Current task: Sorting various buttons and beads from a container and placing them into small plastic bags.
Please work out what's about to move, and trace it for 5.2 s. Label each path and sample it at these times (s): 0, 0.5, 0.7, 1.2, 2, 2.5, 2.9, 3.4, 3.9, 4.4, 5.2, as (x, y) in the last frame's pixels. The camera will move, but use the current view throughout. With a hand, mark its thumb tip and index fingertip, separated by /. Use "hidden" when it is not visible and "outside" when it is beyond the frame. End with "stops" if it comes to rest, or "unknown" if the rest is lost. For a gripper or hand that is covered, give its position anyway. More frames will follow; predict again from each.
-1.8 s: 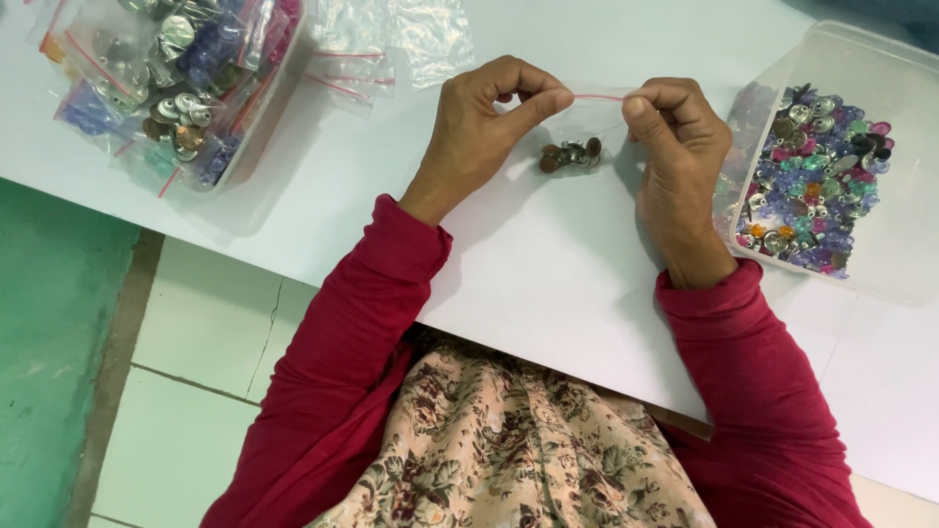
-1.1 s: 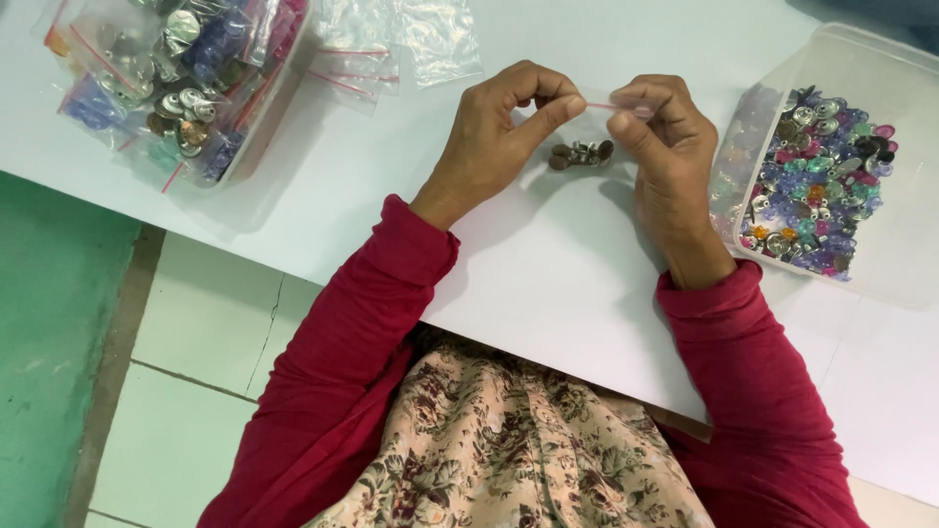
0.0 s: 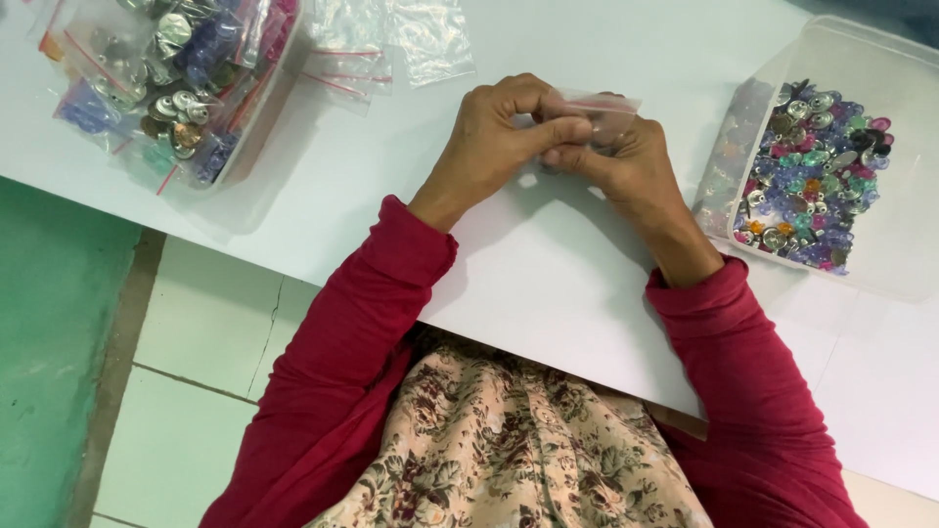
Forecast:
small zip bag of metal buttons: (590, 126) (565, 136) (550, 134) (479, 157) (94, 45) (113, 32) (105, 44) stops
left hand: (589, 129)/(577, 133) (568, 112)/(554, 121) (556, 112)/(548, 103) (456, 141)/(447, 133) (146, 141)/(141, 152) (117, 102)/(89, 110) (129, 93)/(96, 73) (67, 59)/(71, 53) (182, 17)/outside (726, 194)/(716, 211) (748, 165)/(745, 174)
right hand: (547, 152)/(545, 129) (553, 148)/(548, 150) (531, 151)/(542, 165) (497, 169)/(499, 153) (102, 25)/outside (112, 3)/outside (196, 1)/outside (374, 55)/(344, 28) (622, 145)/(594, 106) (847, 231)/(873, 154) (854, 233)/(833, 192)

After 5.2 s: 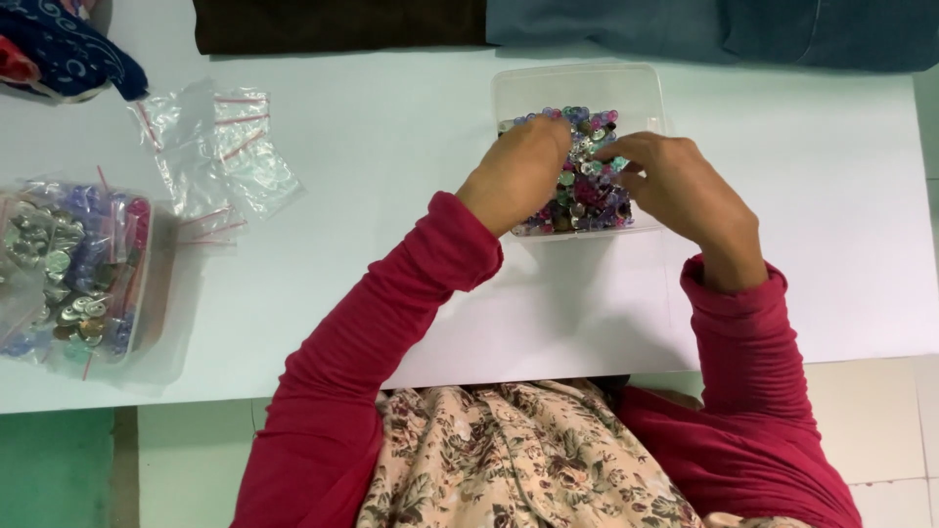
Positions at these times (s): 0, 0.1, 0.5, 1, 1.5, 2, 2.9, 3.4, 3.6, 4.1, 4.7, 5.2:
translucent purple button: hidden hidden hidden hidden (417, 193) (399, 204) (369, 220) stops
translucent purple button: hidden hidden hidden hidden hidden hidden hidden (402, 183) (374, 213) (378, 217) stops
left hand: (544, 159)/(547, 166) (537, 146)/(536, 163) (550, 149)/(546, 168) (554, 142)/(549, 156) (417, 206)/(410, 187) (390, 216)/(390, 198) (543, 160)/(553, 172) (403, 188)/(403, 179) (374, 223)/(372, 210) (419, 196)/(422, 182) (533, 154)/(539, 177) (524, 161)/(567, 159)
right hand: (627, 181)/(602, 156) (640, 163)/(614, 142) (583, 161)/(562, 152) (583, 160)/(569, 139) (443, 194)/(426, 177) (425, 218)/(408, 213) (599, 161)/(589, 171) (455, 201)/(431, 194) (407, 220)/(388, 219) (442, 219)/(425, 211) (593, 160)/(581, 153) (588, 152)/(570, 144)

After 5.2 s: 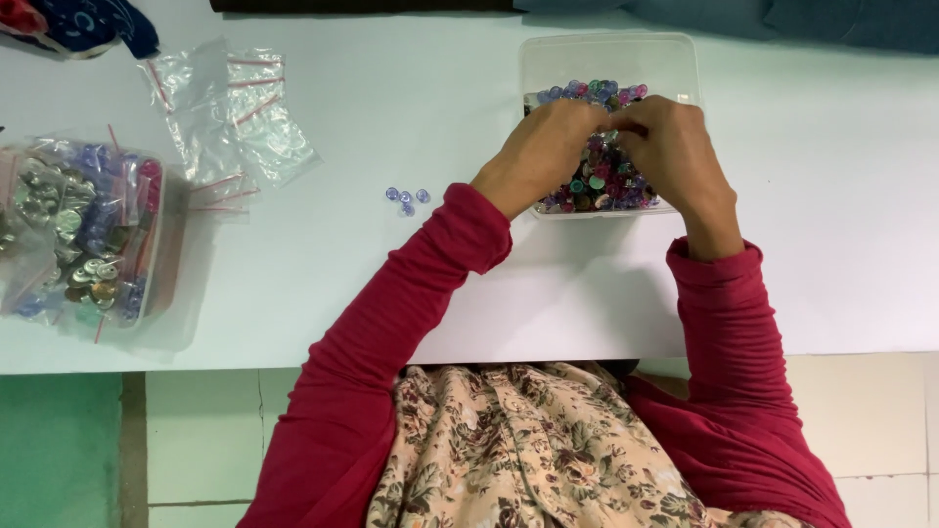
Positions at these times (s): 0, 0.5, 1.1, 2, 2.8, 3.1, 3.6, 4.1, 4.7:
translucent purple button: hidden (462, 181) (434, 182) (401, 183) stops
translucent purple button: hidden (482, 187) (455, 185) (423, 182) stops
left hand: (556, 141)/(601, 139) (456, 194)/(466, 167) (392, 188)/(399, 161) (572, 114)/(590, 121) (582, 109)/(585, 119) (594, 115)/(575, 132) (461, 152)/(437, 185) (390, 191)/(395, 169) (555, 114)/(582, 117)
right hand: (626, 133)/(607, 123) (484, 189)/(469, 163) (435, 183)/(409, 171) (647, 117)/(642, 124) (619, 120)/(599, 117) (613, 121)/(597, 102) (463, 153)/(448, 133) (432, 181)/(411, 171) (624, 99)/(633, 116)

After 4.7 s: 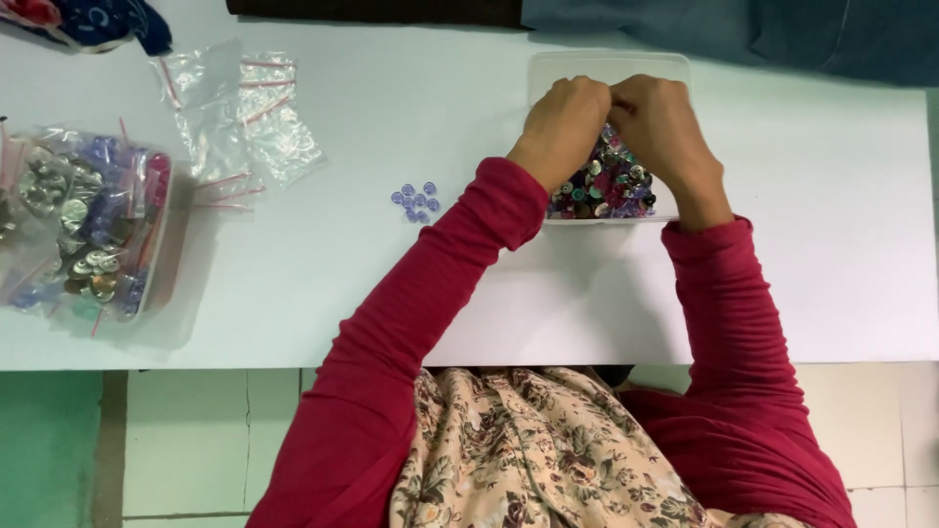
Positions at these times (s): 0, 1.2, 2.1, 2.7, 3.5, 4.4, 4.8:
translucent purple button: hidden hidden hidden hidden hidden (410, 157) (382, 207)
translucent purple button: hidden hidden hidden hidden hidden (532, 167) (413, 195)
left hand: (560, 126)/(586, 129) (575, 111)/(577, 128) (573, 120)/(588, 127) (557, 102)/(562, 112) (564, 156)/(574, 162) (426, 169)/(424, 141) (381, 220)/(382, 195)
right hand: (628, 112)/(637, 129) (623, 140)/(596, 134) (629, 134)/(622, 118) (604, 145)/(598, 129) (581, 134)/(584, 123) (529, 171)/(528, 159) (421, 197)/(413, 184)

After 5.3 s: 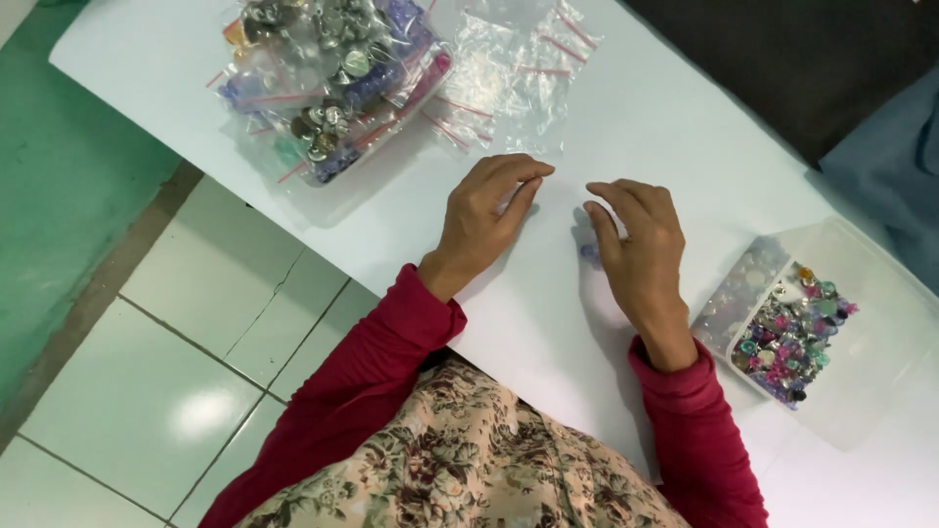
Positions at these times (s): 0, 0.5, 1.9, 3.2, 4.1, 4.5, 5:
small clear zip bag with red seal: (534, 113) (534, 113) (681, 219) (607, 200) (605, 222) (614, 216) (601, 206)
left hand: (537, 180)/(550, 170) (514, 165)/(519, 199) (669, 221)/(664, 222) (622, 250)/(642, 194) (622, 275)/(643, 216) (627, 264)/(659, 207) (621, 248)/(641, 196)
right hand: (592, 202)/(593, 185) (551, 168)/(551, 166) (694, 237)/(705, 239) (648, 238)/(643, 225) (646, 238)/(644, 227) (679, 230)/(678, 224) (608, 259)/(615, 244)

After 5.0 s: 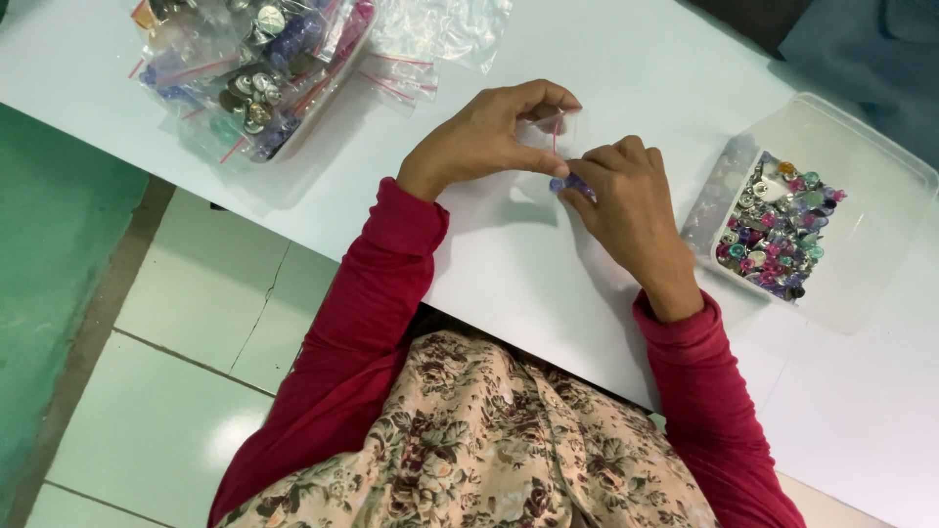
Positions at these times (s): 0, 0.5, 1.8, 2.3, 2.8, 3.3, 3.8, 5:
small clear zip bag with red seal: (546, 139) (549, 151) (553, 133) (561, 145) (547, 87) (562, 148) (562, 150) (554, 143)
left hand: (567, 172)/(578, 115) (566, 187)/(579, 129) (570, 168)/(576, 111) (584, 181)/(595, 125) (575, 128)/(580, 50) (576, 182)/(584, 128) stops
right hand: (566, 194)/(569, 177) (605, 164)/(600, 142) (592, 176)/(580, 175) (609, 143)/(597, 132) (593, 206)/(592, 174) (612, 184)/(603, 177) (609, 150)/(608, 126) (604, 152)/(599, 134)

